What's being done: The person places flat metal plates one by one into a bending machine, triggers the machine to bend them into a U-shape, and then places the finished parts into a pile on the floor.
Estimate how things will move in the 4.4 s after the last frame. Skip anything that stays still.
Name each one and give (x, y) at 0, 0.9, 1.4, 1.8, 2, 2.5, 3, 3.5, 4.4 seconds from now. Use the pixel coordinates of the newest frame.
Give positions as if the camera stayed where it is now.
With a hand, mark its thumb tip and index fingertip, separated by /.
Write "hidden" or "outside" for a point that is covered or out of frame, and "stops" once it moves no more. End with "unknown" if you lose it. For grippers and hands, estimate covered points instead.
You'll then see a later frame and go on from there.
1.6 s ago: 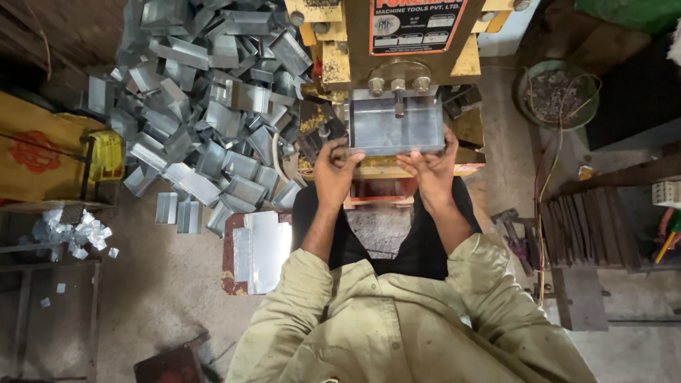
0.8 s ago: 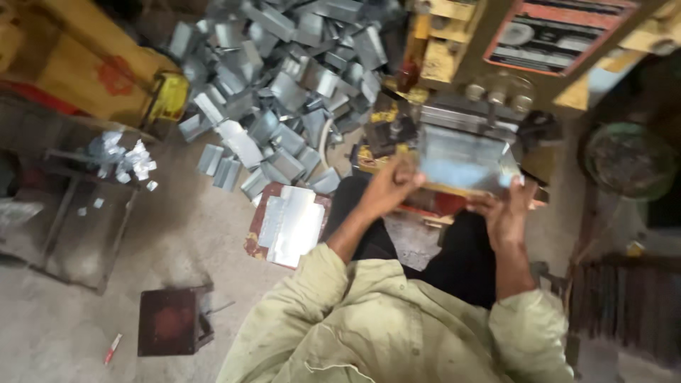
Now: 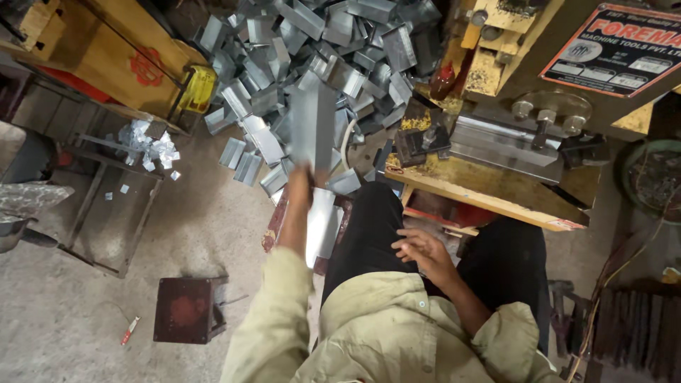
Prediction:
notched galvanized metal plate: (320, 226) (312, 225) (308, 213) (360, 159) (452, 201) (478, 205) (486, 179) (499, 161) (494, 192)
left hand: (306, 148)/(309, 164) (305, 253)/(293, 258) (286, 216)/(277, 219) (354, 219)/(361, 203) (430, 256)/(450, 244) (424, 211)/(418, 189) (429, 182)/(440, 183) (410, 169)/(432, 191) (446, 206)/(440, 186)
right hand: (405, 246)/(399, 233) (431, 237)/(426, 231) (434, 234)/(427, 233) (445, 231)/(431, 225) (515, 245)/(475, 229) (515, 238)/(515, 217) (528, 216)/(538, 197) (579, 213)/(559, 193) (569, 243)/(551, 234)

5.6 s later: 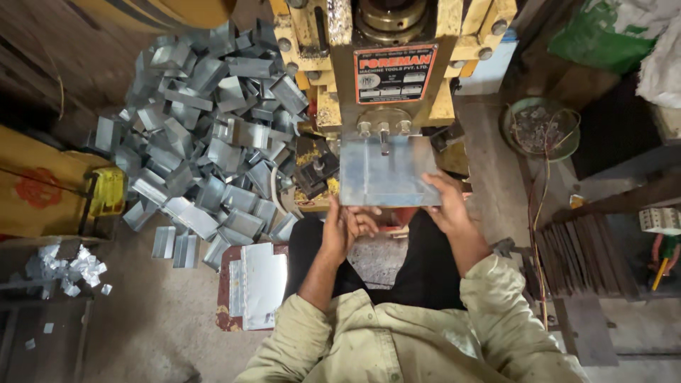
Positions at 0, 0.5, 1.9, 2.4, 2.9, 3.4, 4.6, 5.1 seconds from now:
notched galvanized metal plate: (387, 172) (390, 177) (398, 188) (386, 169) (389, 162) (394, 159) hidden hidden
notched galvanized metal plate: (263, 285) (263, 285) (263, 285) (263, 285) (263, 285) (263, 285) (263, 285) (249, 278)
left hand: (331, 197)/(371, 203) (360, 207)/(362, 201) (382, 210)/(386, 224) (350, 209)/(345, 189) (353, 190)/(343, 174) (360, 194)/(344, 171) (214, 170)/(216, 164) (265, 302)/(229, 311)
right hand: (438, 175)/(427, 176) (400, 215)/(382, 223) (432, 212)/(413, 209) (420, 201)/(430, 173) (416, 186)/(431, 162) (438, 183)/(431, 166) (380, 238)/(366, 243) (368, 257)/(360, 258)

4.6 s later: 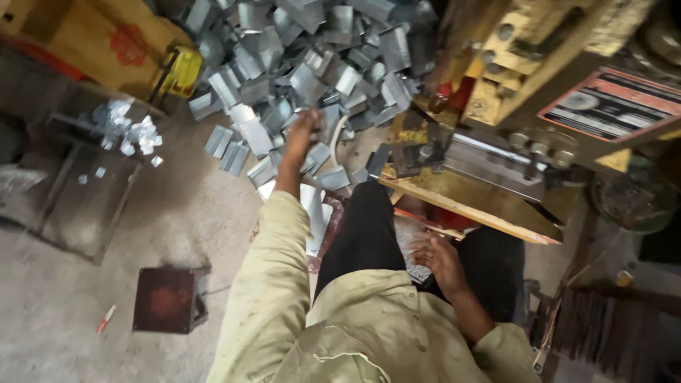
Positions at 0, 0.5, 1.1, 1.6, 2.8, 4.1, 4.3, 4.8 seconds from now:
notched galvanized metal plate: (314, 218) (299, 219) (301, 221) (305, 220) (290, 232) (265, 233) (278, 231) (445, 211)
left hand: (313, 107)/(313, 101) (300, 243)/(266, 236) (286, 240)/(264, 243) (296, 233)/(268, 220) (271, 244)/(245, 236) (259, 244)/(241, 247) (275, 234)/(275, 233) (437, 258)/(440, 252)
right hand: (437, 240)/(420, 237) (416, 250)/(406, 248) (423, 254)/(414, 250) (423, 256)/(415, 253) (421, 259)/(413, 256) (423, 262)/(415, 258) (421, 254)/(413, 251) (402, 297)/(420, 252)

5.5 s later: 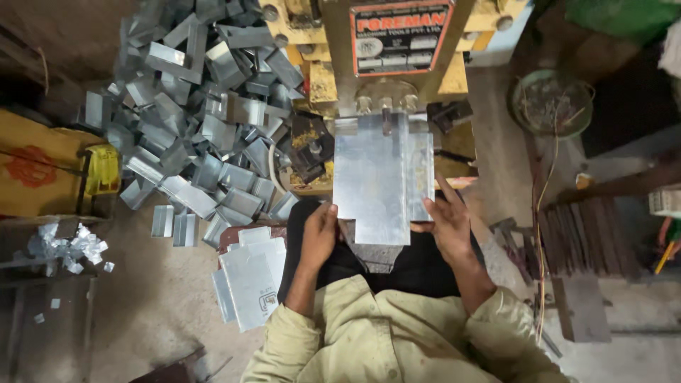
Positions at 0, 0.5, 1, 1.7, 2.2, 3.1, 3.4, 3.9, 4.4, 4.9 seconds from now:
notched galvanized metal plate: (383, 178) (391, 167) (395, 149) (411, 176) (388, 170) (389, 152) (396, 157) (387, 152) (387, 145) (405, 197)
left hand: (333, 203)/(336, 204) (337, 190)/(353, 201) (319, 187)/(342, 175) (382, 202)/(384, 187) (352, 201)/(355, 201) (329, 182)/(369, 189) (357, 193)/(363, 185) (356, 190)/(362, 184) (386, 159)/(395, 174) (337, 173)/(359, 179)
right hand: (426, 201)/(435, 173) (442, 180)/(440, 163) (477, 159)/(451, 153) (464, 274)/(434, 275) (458, 194)/(428, 190) (438, 151)/(432, 154) (412, 202)/(400, 197) (401, 187)/(391, 191) (425, 187)/(406, 192) (478, 175)/(459, 171)

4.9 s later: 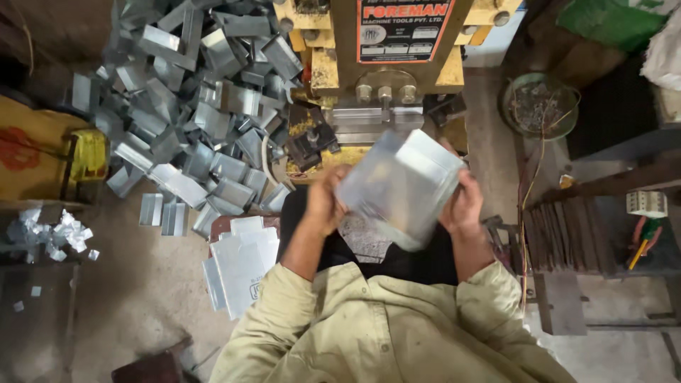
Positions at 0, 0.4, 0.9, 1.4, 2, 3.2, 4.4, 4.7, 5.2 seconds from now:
notched galvanized metal plate: (399, 188) (385, 130) (386, 131) (389, 152) (281, 217) hidden hidden hidden hidden
notched metal plate with printed logo: (246, 266) (246, 266) (246, 266) (246, 266) (246, 266) (252, 264) (330, 160) (337, 163) (380, 159)
left hand: (335, 161)/(356, 168) (353, 159)/(339, 136) (352, 156)/(330, 148) (345, 172)/(327, 156) (267, 242)/(276, 244) (232, 299)/(237, 302) (366, 226)/(376, 211) (363, 248)/(375, 224) (337, 184)/(335, 173)
right hand: (470, 169)/(452, 165) (401, 159)/(429, 124) (405, 157)/(442, 128) (445, 155)/(431, 147) (337, 237)/(325, 219) (351, 228)/(345, 228) (407, 192)/(391, 182) (390, 188)/(386, 172) (433, 179)/(433, 161)

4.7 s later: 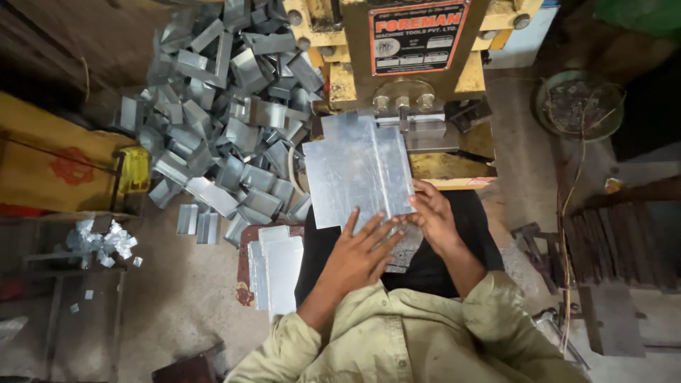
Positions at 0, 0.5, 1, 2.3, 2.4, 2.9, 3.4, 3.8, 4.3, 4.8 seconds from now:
notched metal plate with printed logo: (358, 173) (402, 168) (399, 165) (409, 169) (405, 170) (404, 162) (405, 152) (397, 158) (399, 154) (404, 138)
left hand: (385, 259)/(396, 235) (358, 194)/(357, 184) (348, 178)/(359, 174) (368, 193)/(374, 192) (365, 196)/(371, 197) (341, 177)/(372, 187) (337, 175)/(381, 181) (365, 187)/(363, 173) (362, 178)/(367, 168) (396, 214)/(398, 205)
right hand: (412, 197)/(408, 181) (457, 188)/(458, 169) (455, 181)/(450, 163) (470, 189)/(442, 195) (469, 186)/(439, 189) (478, 163)/(434, 173) (450, 154)/(445, 156) (418, 197)/(404, 199) (416, 189)/(404, 192) (433, 193)/(418, 194)

